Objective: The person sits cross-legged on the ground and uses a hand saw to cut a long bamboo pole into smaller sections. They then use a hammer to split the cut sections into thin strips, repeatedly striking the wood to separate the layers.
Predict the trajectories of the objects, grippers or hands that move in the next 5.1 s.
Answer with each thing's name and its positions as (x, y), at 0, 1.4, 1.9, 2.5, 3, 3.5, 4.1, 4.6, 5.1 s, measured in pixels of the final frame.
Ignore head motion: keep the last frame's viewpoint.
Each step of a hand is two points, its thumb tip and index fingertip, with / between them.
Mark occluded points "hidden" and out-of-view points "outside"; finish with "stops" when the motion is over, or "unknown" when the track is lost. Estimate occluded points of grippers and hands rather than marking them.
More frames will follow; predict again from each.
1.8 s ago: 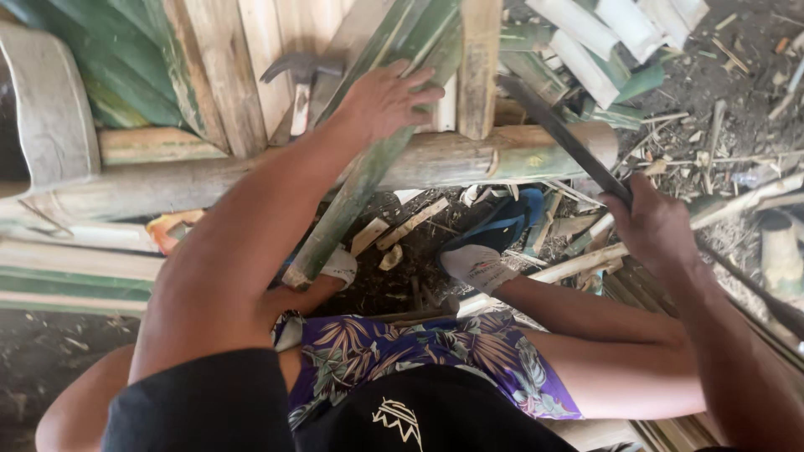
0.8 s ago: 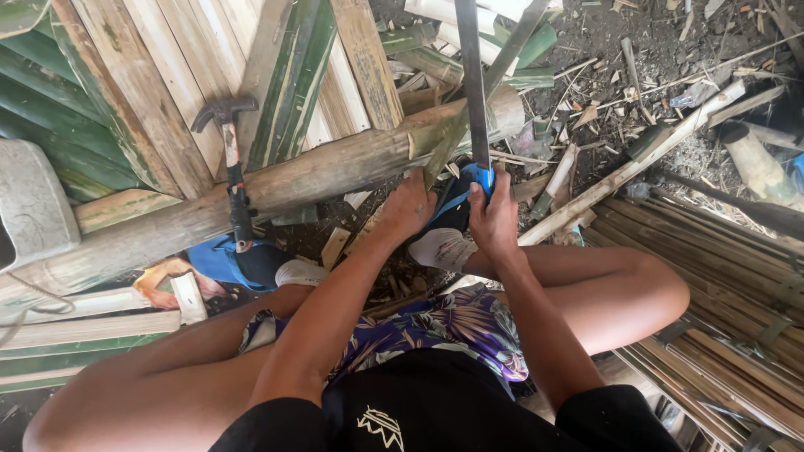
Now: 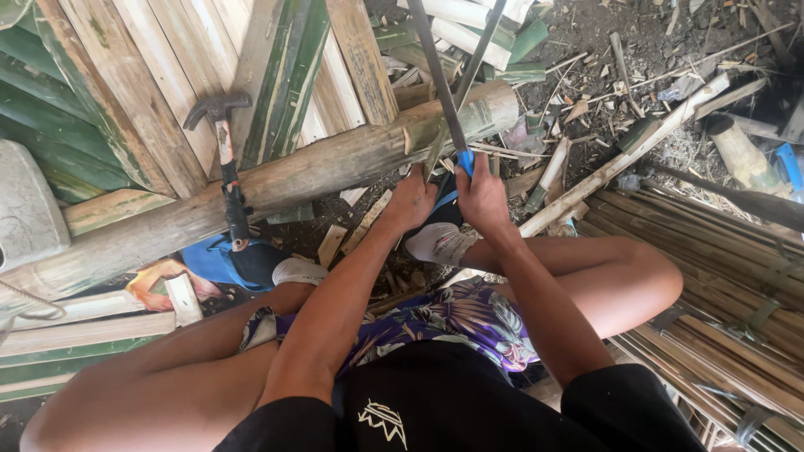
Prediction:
machete with blue handle: (450, 113) (450, 109) (500, 96) (514, 94) (487, 97) (462, 111) (444, 111) (452, 131) (442, 82)
green bamboo slat: (462, 94) (425, 130) (438, 135) (439, 136) (432, 134) (431, 134) (426, 129) (318, 62) (329, 96)
left hand: (429, 183)/(421, 168) (407, 166)/(396, 137) (399, 143)/(398, 133) (401, 152)/(402, 140) (397, 149)/(401, 135) (398, 146)/(399, 138) (395, 146)/(393, 134) (313, 123)/(323, 119) (235, 101)/(230, 87)
right hand: (460, 165)/(474, 158) (459, 175)/(472, 160) (491, 172)/(509, 151) (477, 169)/(494, 152) (475, 172)/(493, 152) (466, 168)/(484, 148) (458, 168)/(474, 156) (457, 182)/(474, 175) (400, 122)/(408, 102)

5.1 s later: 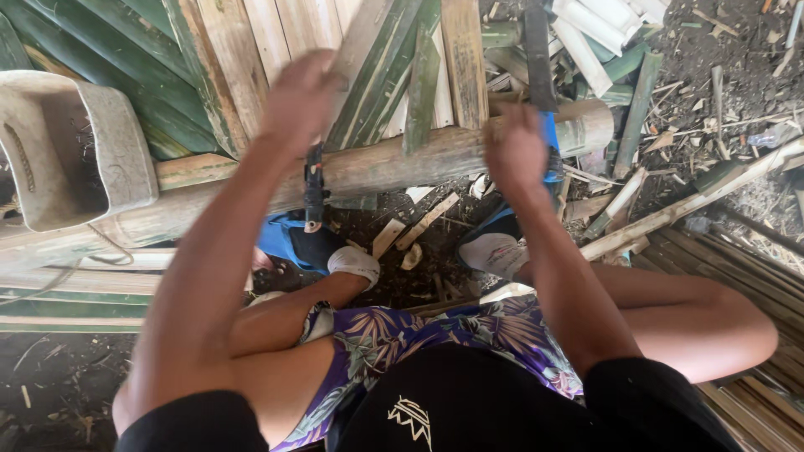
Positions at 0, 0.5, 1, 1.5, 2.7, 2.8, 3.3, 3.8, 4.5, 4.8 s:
machete with blue handle: (541, 90) (503, 80) stops
claw hammer: (314, 169) (314, 169) (314, 169) (314, 169) (455, 108) (462, 103) (471, 124) (467, 132) (456, 132) (461, 142)
left hand: (334, 86)/(328, 71) (71, 171)/(81, 162) (104, 190)/(98, 173) (73, 151)/(73, 144) (406, 67)/(403, 59) (405, 67)/(401, 61) (425, 81)/(423, 74) (425, 83)/(422, 74) (400, 84)/(402, 55) (400, 83)/(400, 53)
right hand: (488, 127)/(501, 107) (403, 112)/(424, 103) (398, 104)/(433, 82) (370, 122)/(391, 102) (455, 122)/(456, 109) (460, 117)/(457, 107) (467, 135)/(470, 122) (459, 141)/(464, 137) (448, 142)/(452, 141) (448, 150)/(451, 152)

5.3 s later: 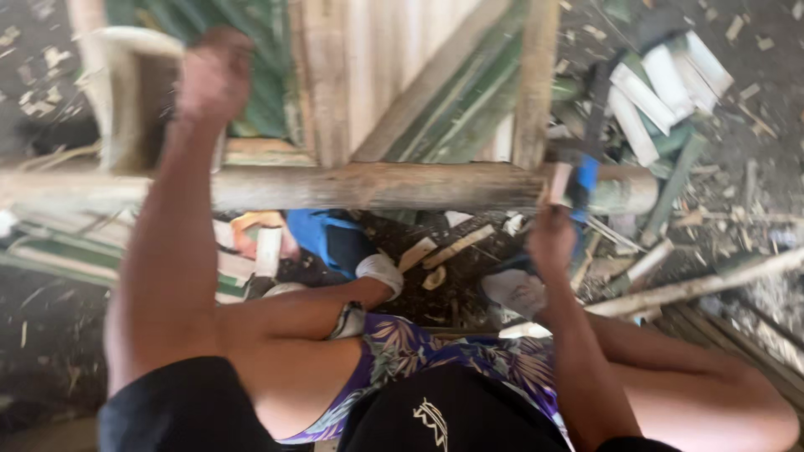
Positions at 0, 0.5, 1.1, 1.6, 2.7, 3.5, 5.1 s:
claw hammer: (558, 198) (519, 198) (481, 202) (494, 199) (517, 164) (497, 179) (446, 180)
left hand: (244, 59)/(252, 51) (187, 117)/(193, 104) (307, 82)/(312, 79) (450, 161)/(447, 155) (424, 164)/(428, 152) (419, 164)/(424, 159) (608, 243)/(611, 241)
right hand: (544, 209)/(546, 215) (506, 212)/(508, 224) (477, 222)/(488, 205) (496, 227)/(504, 186) (512, 203)/(523, 155) (490, 216)/(497, 177) unknown

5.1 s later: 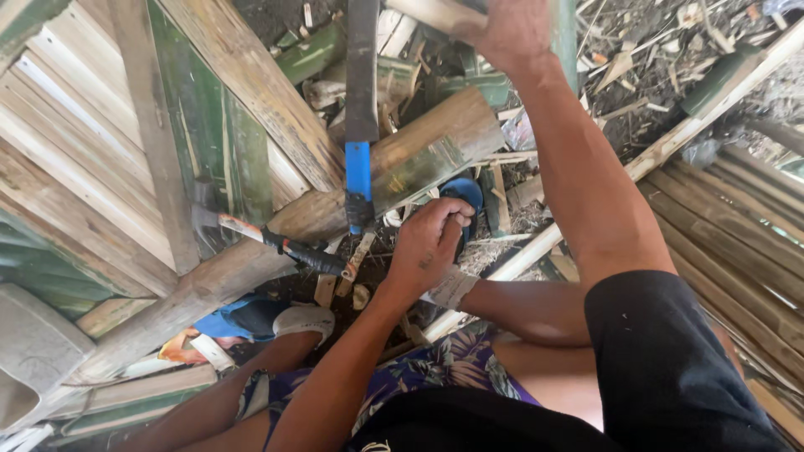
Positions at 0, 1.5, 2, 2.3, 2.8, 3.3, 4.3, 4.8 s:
machete with blue handle: (361, 113) (361, 113) (361, 113) (361, 113) (455, 204) (464, 446) (392, 260) (387, 239)
short green bamboo slat: hidden (349, 267) (319, 247) (331, 241) (395, 223) (418, 207) (407, 213) (408, 205)
left hand: (460, 216)/(465, 209) (303, 282)/(307, 272) (338, 271)/(319, 254) (339, 273)/(322, 250) (379, 268)/(371, 226) (376, 226)/(377, 228) (383, 240)/(385, 233) (382, 232)/(383, 225)

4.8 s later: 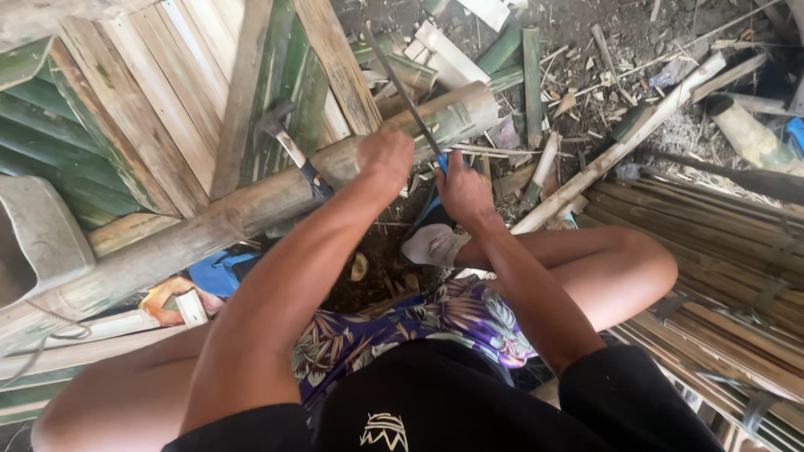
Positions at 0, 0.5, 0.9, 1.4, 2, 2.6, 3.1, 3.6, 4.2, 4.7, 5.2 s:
machete with blue handle: (418, 119) (421, 116) (466, 95) (427, 103) (439, 116) (433, 115) (410, 110) (415, 124) (407, 119) (415, 123) (494, 111)
short green bamboo slat: (421, 136) (423, 137) (428, 133) (402, 148) (323, 156) (338, 135) (340, 134) (342, 139) (344, 138) (341, 142) (351, 158)
left hand: (397, 155)/(397, 154) (401, 155)/(402, 159) (400, 156)/(403, 158) (375, 178)/(374, 142) (325, 197)/(298, 161) (348, 178)/(333, 157) (353, 179)/(336, 159) (353, 185)/(337, 164) (352, 187)/(339, 164) (349, 186)/(337, 165) (330, 146)/(365, 123)
right hand: (439, 170)/(454, 156) (438, 164)/(454, 149) (458, 160)/(475, 144) (439, 163)/(456, 157) (437, 162)/(453, 162) (441, 172)/(454, 167) (452, 132)/(454, 123) (447, 121)/(462, 108) (430, 124)/(451, 108) (447, 120)/(459, 113) (526, 129)/(548, 125)

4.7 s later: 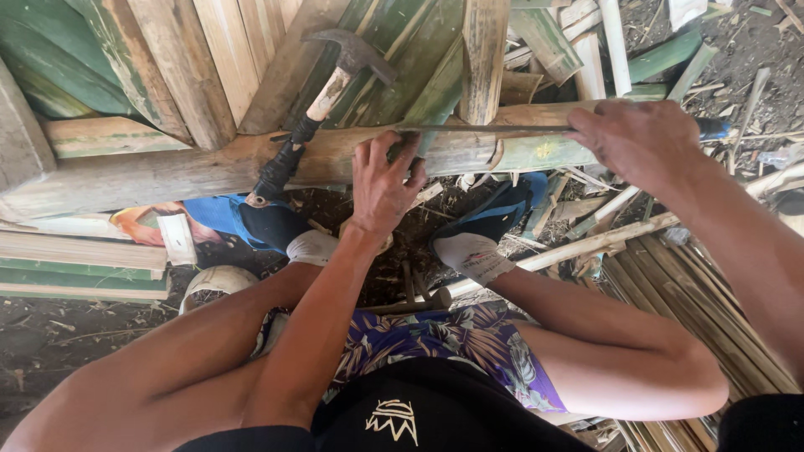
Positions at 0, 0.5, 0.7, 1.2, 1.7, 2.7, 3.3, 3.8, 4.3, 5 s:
machete with blue handle: (546, 128) (652, 163) (660, 202) (631, 180) (613, 183) (693, 174) (745, 206) (664, 165) (586, 137) (578, 152)
short green bamboo slat: (433, 103) (436, 129) (434, 130) (538, 167) (549, 159) (551, 148) (550, 150) (545, 156) (542, 152) (546, 167)
left hand: (419, 166)/(418, 136) (415, 101)/(476, 91) (452, 92)/(490, 102) (516, 195)/(499, 164) (534, 180)/(522, 194) (532, 174)/(524, 190) (532, 174)/(523, 184) (527, 179)/(521, 190) (514, 177)/(513, 149) (521, 166)/(525, 154)
right hand: (583, 138)/(600, 134) (673, 202)/(699, 207) (660, 275)/(698, 240) (591, 251)/(607, 243) (573, 237)/(600, 225) (622, 252)/(641, 241) (638, 275)/(659, 259) (604, 241)/(629, 225) (557, 206)/(571, 202) (566, 217)/(586, 213)

